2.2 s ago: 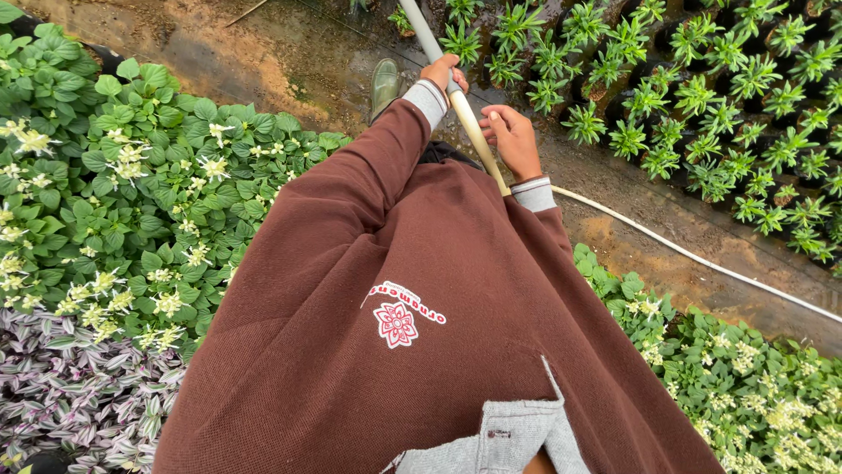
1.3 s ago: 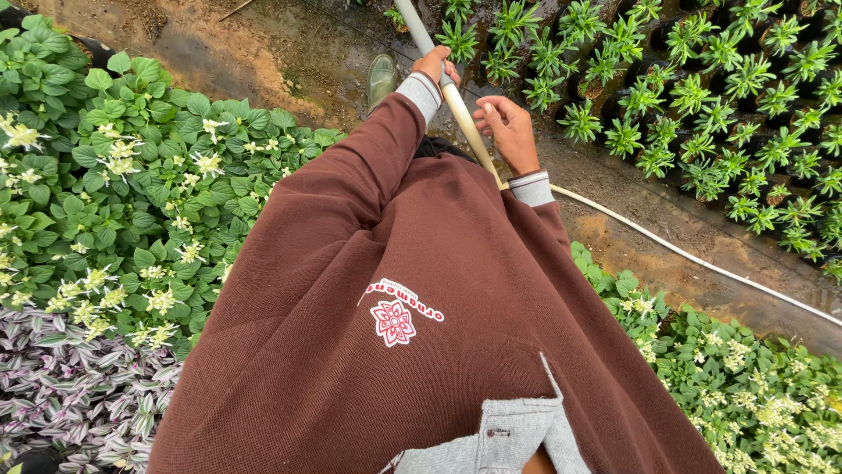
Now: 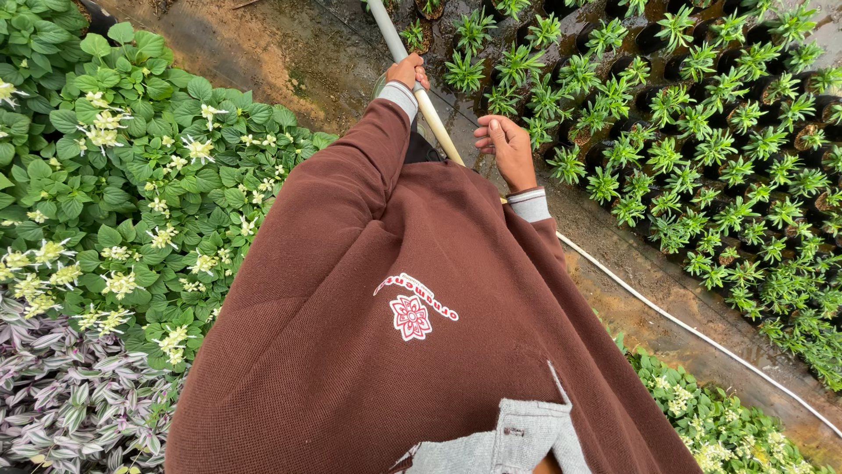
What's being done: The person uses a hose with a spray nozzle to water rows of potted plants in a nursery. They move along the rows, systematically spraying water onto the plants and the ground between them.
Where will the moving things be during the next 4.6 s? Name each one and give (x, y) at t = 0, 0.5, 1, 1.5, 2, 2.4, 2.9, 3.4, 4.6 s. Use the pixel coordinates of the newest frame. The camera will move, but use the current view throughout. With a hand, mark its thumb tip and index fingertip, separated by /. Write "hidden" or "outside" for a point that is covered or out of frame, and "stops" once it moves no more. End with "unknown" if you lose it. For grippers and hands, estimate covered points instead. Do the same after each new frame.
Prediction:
hose with spray wand: (424, 101) (424, 102) (427, 91) (437, 55) (442, 39) (419, 25) (363, 9) outside outside
left hand: (426, 46)/(419, 54) (427, 46)/(419, 56) (429, 34)/(421, 42) outside/(431, 3) outside outside outside outside outside
right hand: (492, 119)/(478, 120) (491, 121)/(477, 121) (489, 110)/(475, 111) (478, 99)/(479, 93) (477, 115)/(490, 116) (459, 125)/(463, 131) (407, 132)/(404, 150) (344, 97)/(333, 115) outside

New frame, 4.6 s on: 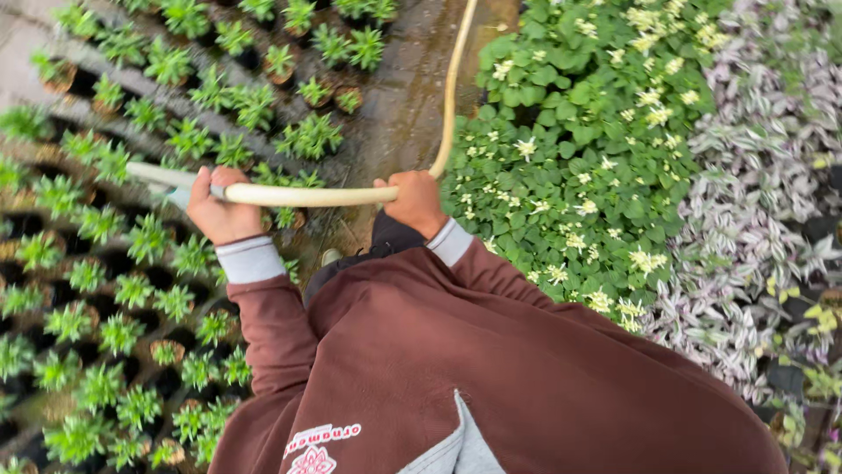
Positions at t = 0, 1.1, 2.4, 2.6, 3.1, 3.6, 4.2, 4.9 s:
hose with spray wand: (250, 194) (347, 145) (277, 176) (258, 171) (232, 148) (231, 133) (242, 129) (231, 123)
left hand: (200, 171)/(209, 178) (367, 176)/(372, 173) (282, 331)/(286, 320) (276, 335)/(279, 323) (250, 299)/(255, 286) (256, 272)/(258, 260) (277, 277)/(278, 265) (277, 272)/(278, 260)
right hand: (374, 184)/(393, 195) (354, 154)/(357, 159) (280, 181)/(291, 189) (258, 176)/(270, 185) (229, 157)/(242, 165) (230, 141)/(243, 147) (182, 126)/(195, 133) (171, 119)/(184, 124)

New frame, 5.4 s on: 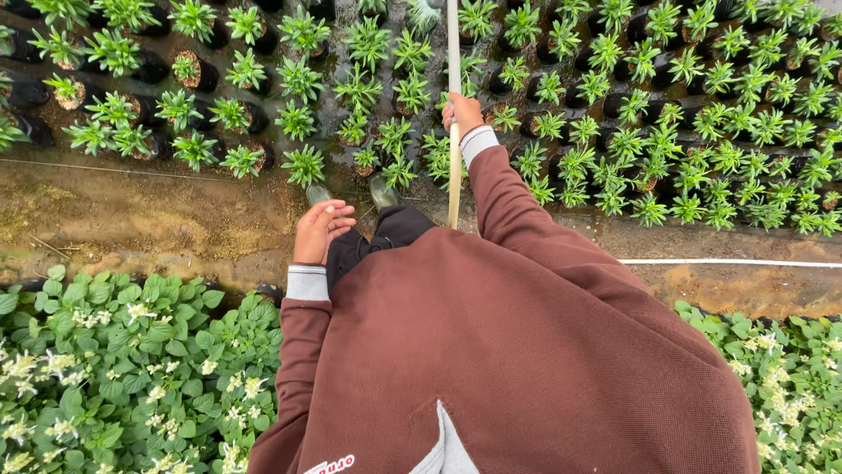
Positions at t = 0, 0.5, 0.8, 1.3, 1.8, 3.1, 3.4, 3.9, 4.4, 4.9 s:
hose with spray wand: (455, 129) (460, 113) (465, 91) (464, 64) (465, 21) (465, 49) (464, 49) (459, 49) (440, 46) (437, 48)
left hand: (330, 207)/(342, 204) (333, 206)/(346, 203) (336, 197)/(348, 194) (333, 174)/(345, 170) (322, 171)/(333, 168) (339, 188)/(349, 185) (343, 188)/(354, 184) (350, 183)/(359, 179) (370, 168)/(376, 161) (361, 179)/(367, 172)
right hand: (445, 80)/(443, 92) (450, 60)/(448, 72) (454, 36)/(452, 50) (454, 12)/(452, 26) (451, 9)/(450, 26) outside/(456, 8) outside/(456, 6) outside/(448, 6) outside/(423, 4) outside/(418, 3)

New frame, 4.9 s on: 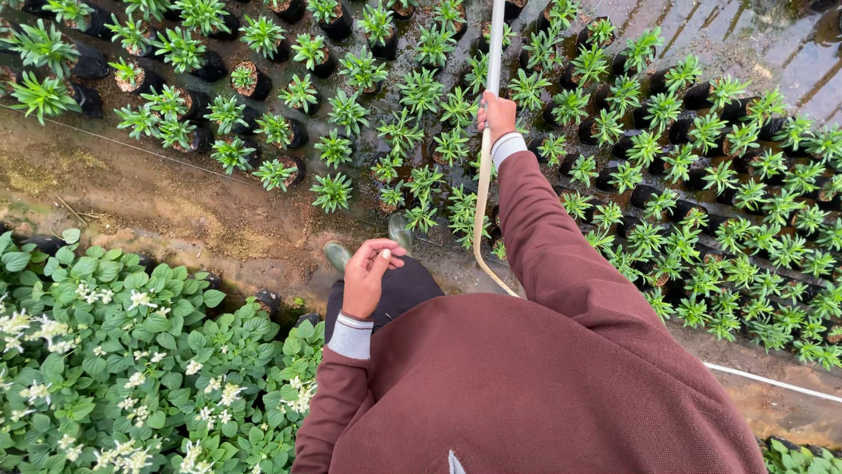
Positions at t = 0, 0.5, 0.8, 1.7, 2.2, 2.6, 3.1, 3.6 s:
hose with spray wand: (487, 136) (483, 138) (481, 150) (467, 179) (463, 194) (455, 204) (453, 204) (454, 212)
left hand: (386, 251)/(393, 245) (380, 257)/(387, 250) (363, 267)/(370, 260) (364, 269)/(372, 263) (358, 274)/(365, 267) (356, 275)/(364, 269) (357, 274)/(366, 267) (350, 273)/(359, 266)
right hand: (482, 79)/(479, 93) (479, 84)/(474, 97) (477, 97)/(473, 110) (462, 127)/(460, 139) (457, 146)/(454, 157) (446, 159)/(444, 170) (444, 159)/(443, 170) (445, 168)/(444, 177)

